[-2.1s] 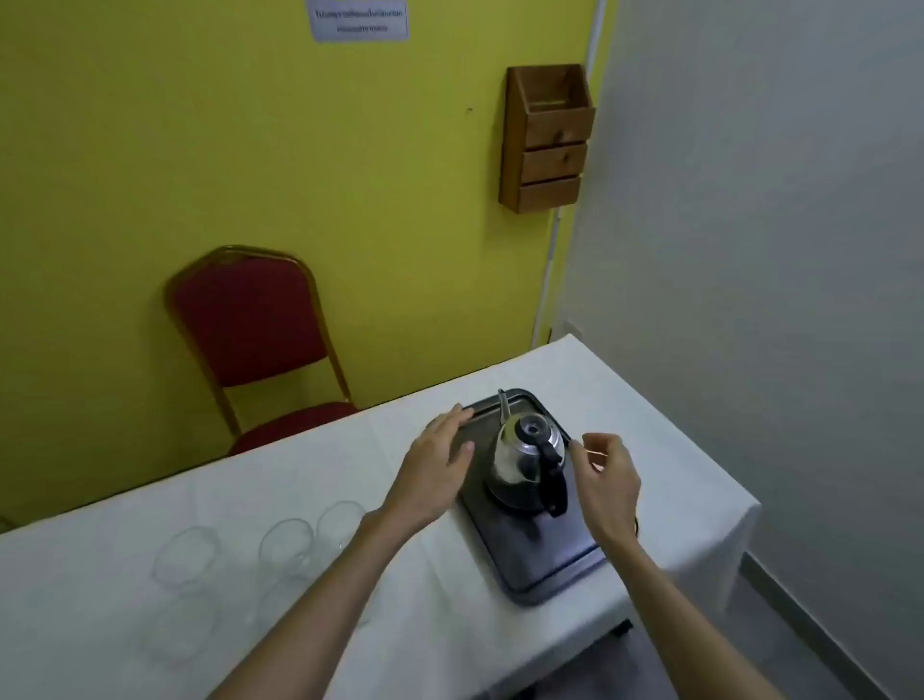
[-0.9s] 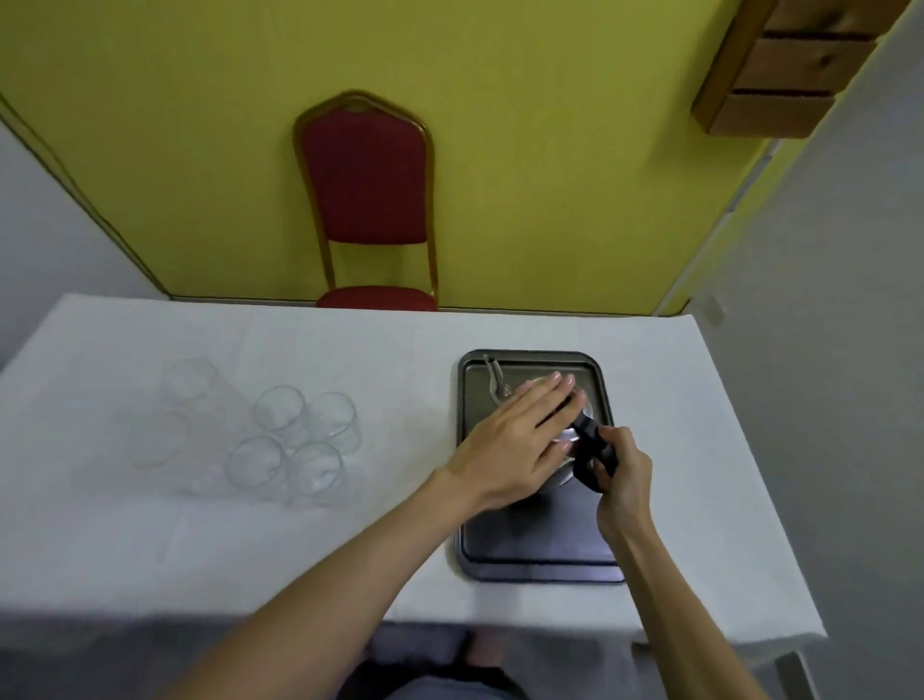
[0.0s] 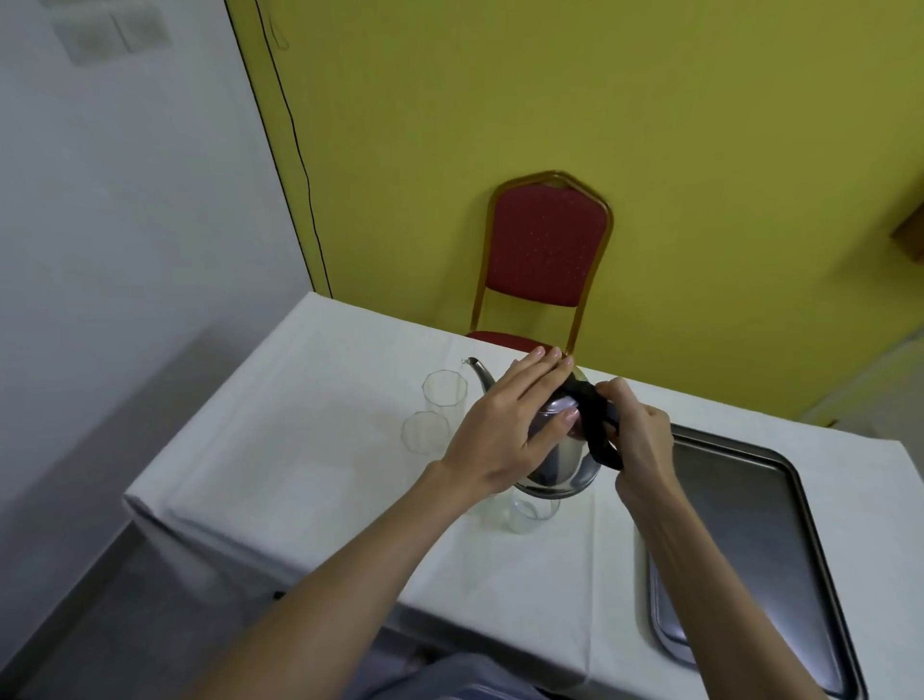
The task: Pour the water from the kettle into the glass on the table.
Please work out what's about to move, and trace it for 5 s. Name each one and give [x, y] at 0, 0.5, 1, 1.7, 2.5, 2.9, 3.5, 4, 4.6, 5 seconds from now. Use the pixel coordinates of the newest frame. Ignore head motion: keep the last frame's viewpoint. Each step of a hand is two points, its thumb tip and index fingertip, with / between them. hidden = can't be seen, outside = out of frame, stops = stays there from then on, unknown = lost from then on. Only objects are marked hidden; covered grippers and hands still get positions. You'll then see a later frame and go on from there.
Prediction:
steel gooseneck kettle with black handle: [554, 440] [551, 442] [566, 436] [582, 433] [585, 431] [587, 430] [588, 431] [584, 431] stops
left hand: [570, 405]/[565, 355] [557, 406]/[553, 355] [567, 402]/[556, 350] [578, 398]/[560, 344] [577, 397]/[557, 341] [578, 396]/[557, 340] [576, 397]/[555, 340] stops
right hand: [592, 389]/[586, 408] [580, 382]/[576, 411] [588, 376]/[591, 406] [594, 364]/[593, 395] [591, 353]/[595, 387] [590, 346]/[602, 384] [591, 346]/[597, 382] [588, 345]/[598, 383] [586, 344]/[594, 381] [584, 343]/[589, 381]

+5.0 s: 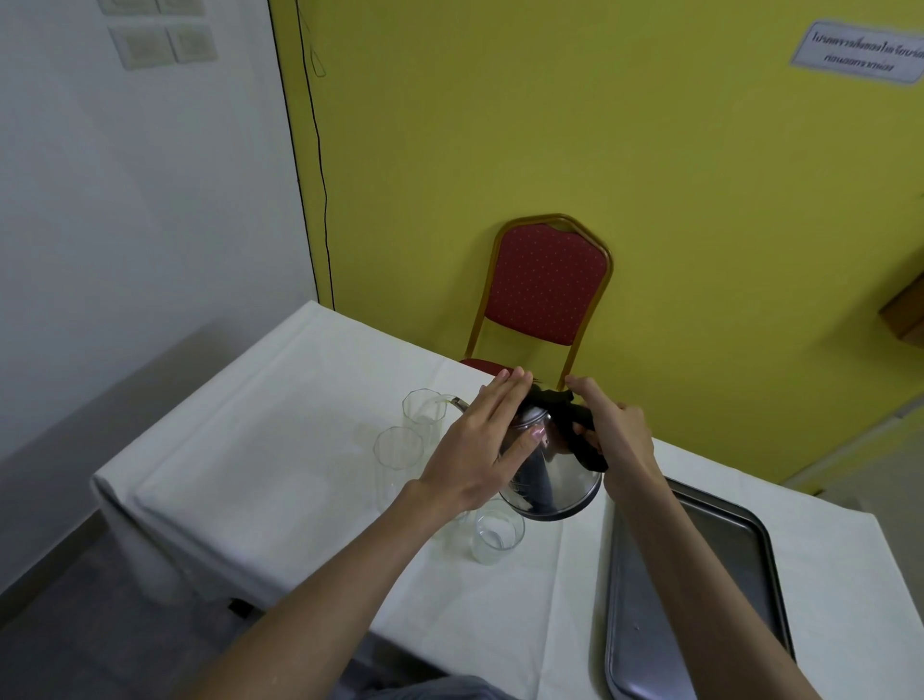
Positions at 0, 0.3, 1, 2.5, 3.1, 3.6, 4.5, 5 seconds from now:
steel gooseneck kettle with black handle: [549, 462] [545, 461] [530, 460] [535, 473] stops
left hand: [538, 424]/[528, 368] [535, 423]/[525, 369] [541, 423]/[535, 372] [497, 439]/[481, 390] [484, 442]/[478, 392] stops
right hand: [561, 377]/[564, 415] [557, 375]/[562, 413] [556, 397]/[550, 422] [516, 387]/[533, 428] [508, 384]/[531, 428] stops

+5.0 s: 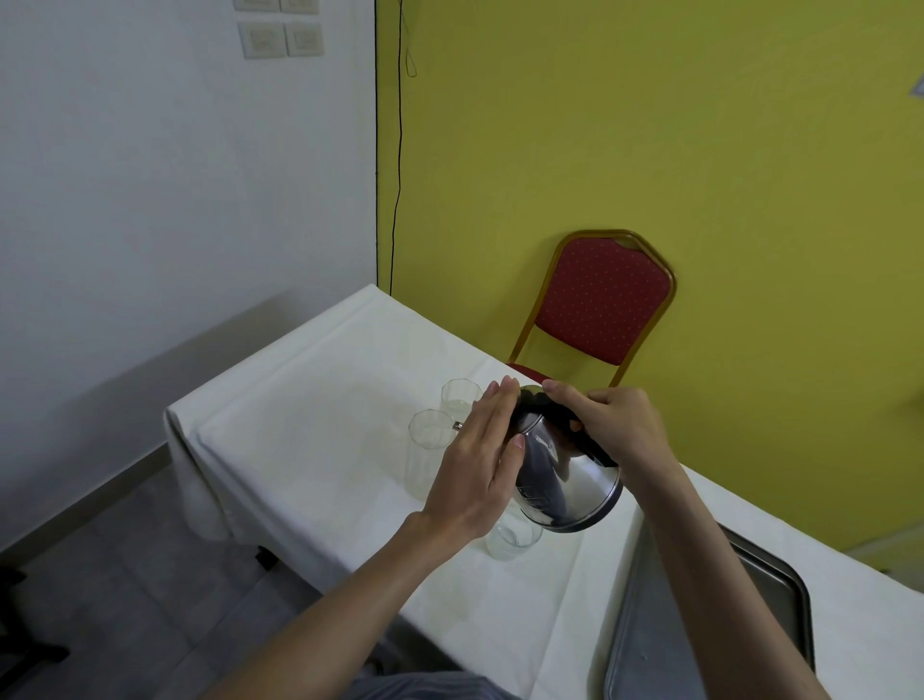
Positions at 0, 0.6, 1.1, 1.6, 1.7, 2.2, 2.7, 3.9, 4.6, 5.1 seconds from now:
steel gooseneck kettle with black handle: [559, 469] [558, 471] [554, 476] [553, 479] [553, 480] [548, 485] [613, 500] [609, 527] stops
left hand: [516, 431]/[513, 379] [516, 431]/[514, 380] [518, 431]/[517, 382] [518, 435]/[517, 385] [517, 436]/[517, 385] [560, 441]/[563, 392] [626, 462]/[622, 407] [590, 485]/[588, 430] stops
right hand: [544, 377]/[561, 425] [544, 379]/[557, 423] [545, 385]/[561, 434] [547, 387]/[562, 441] [546, 390]/[560, 443] [592, 423]/[601, 459] [656, 436]/[654, 467] [616, 441]/[625, 499] stops

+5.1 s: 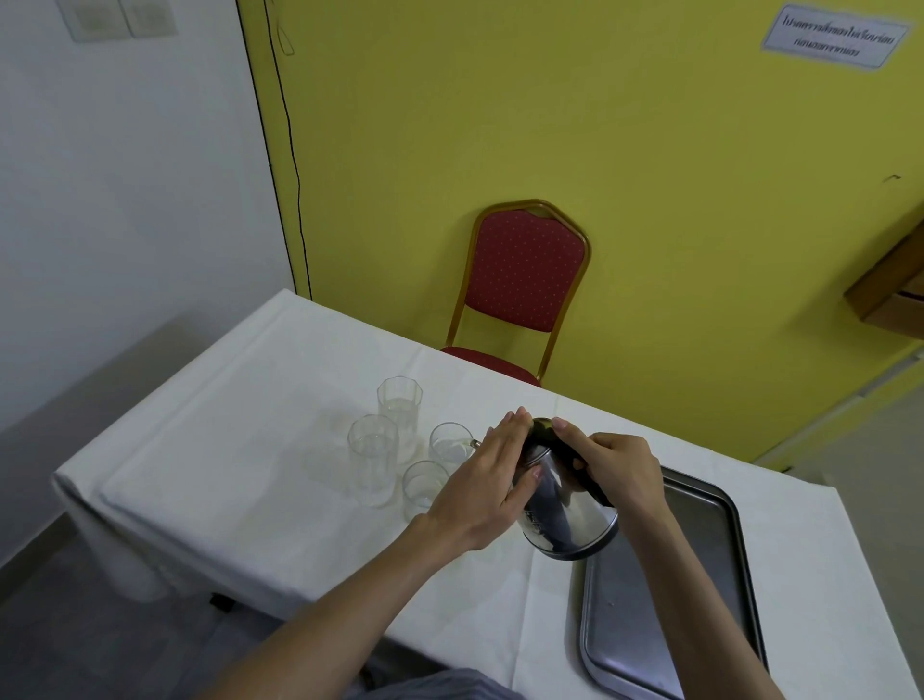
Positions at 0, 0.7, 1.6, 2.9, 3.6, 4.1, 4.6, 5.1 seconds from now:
steel gooseneck kettle with black handle: [563, 501] [564, 494] [603, 520] [607, 521] [609, 533] [612, 540] [589, 559] [545, 536]
left hand: [541, 464]/[530, 408] [566, 460]/[560, 404] [580, 489]/[567, 431] [581, 487]/[564, 430] [589, 496]/[577, 437] [633, 509]/[618, 451] [582, 518]/[555, 457] [522, 512]/[489, 443]
right hand: [557, 414]/[574, 468] [589, 430]/[587, 470] [596, 441]/[621, 493] [593, 435]/[615, 488] [608, 451]/[623, 507] [640, 488]/[657, 535] [588, 475]/[601, 529] [518, 442]/[548, 498]

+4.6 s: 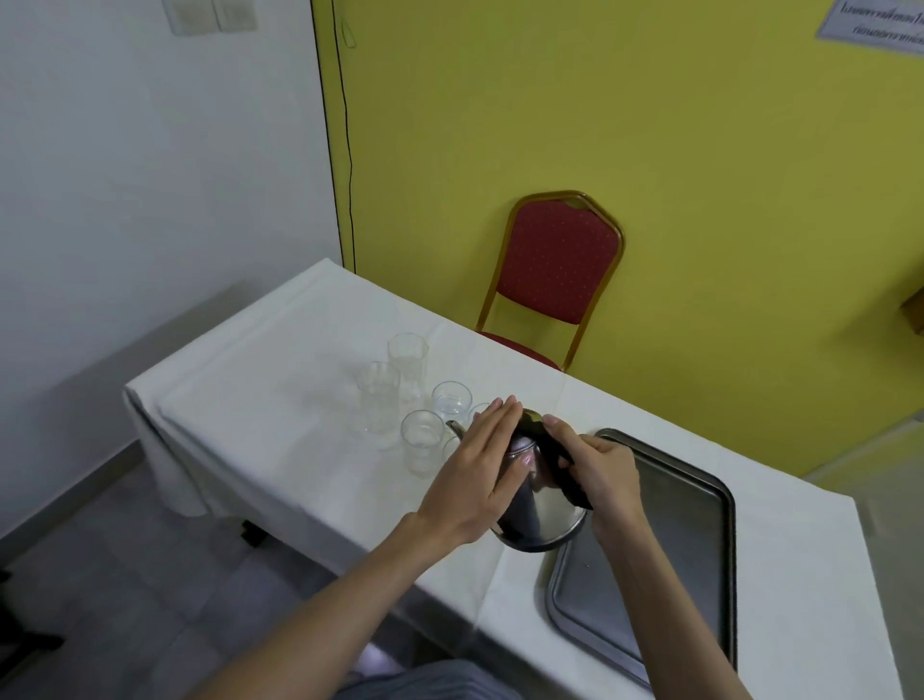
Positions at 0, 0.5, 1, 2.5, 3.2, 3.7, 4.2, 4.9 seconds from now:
steel gooseneck kettle with black handle: [534, 489] [496, 463] [497, 462] [486, 478] [519, 507] [531, 496] stops
left hand: [529, 449]/[517, 399] [477, 438]/[458, 379] [475, 438]/[458, 383] [481, 449]/[474, 384] [503, 483]/[498, 415] [505, 482]/[490, 412] [503, 485]/[485, 412] [500, 486]/[481, 415]
right hand: [544, 416]/[551, 466] [482, 379]/[507, 434] [477, 378]/[517, 433] [504, 396]/[513, 454] [530, 425]/[542, 482] [520, 413]/[557, 467] [509, 410]/[546, 461] [503, 411]/[541, 462]

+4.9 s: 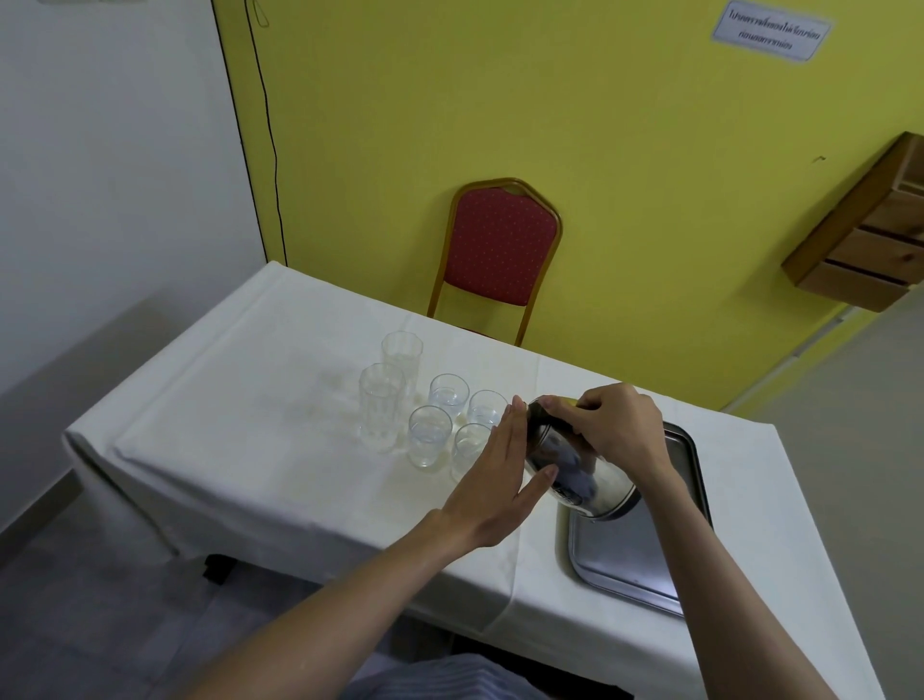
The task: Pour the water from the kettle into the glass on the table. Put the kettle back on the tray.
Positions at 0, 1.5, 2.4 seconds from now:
steel gooseneck kettle with black handle: [579, 462] [622, 487] [676, 472]
left hand: [552, 463]/[518, 401] [652, 479]/[660, 437] [689, 478]/[700, 443]
right hand: [543, 394]/[586, 435] [672, 483]/[665, 486] [719, 477]/[718, 493]

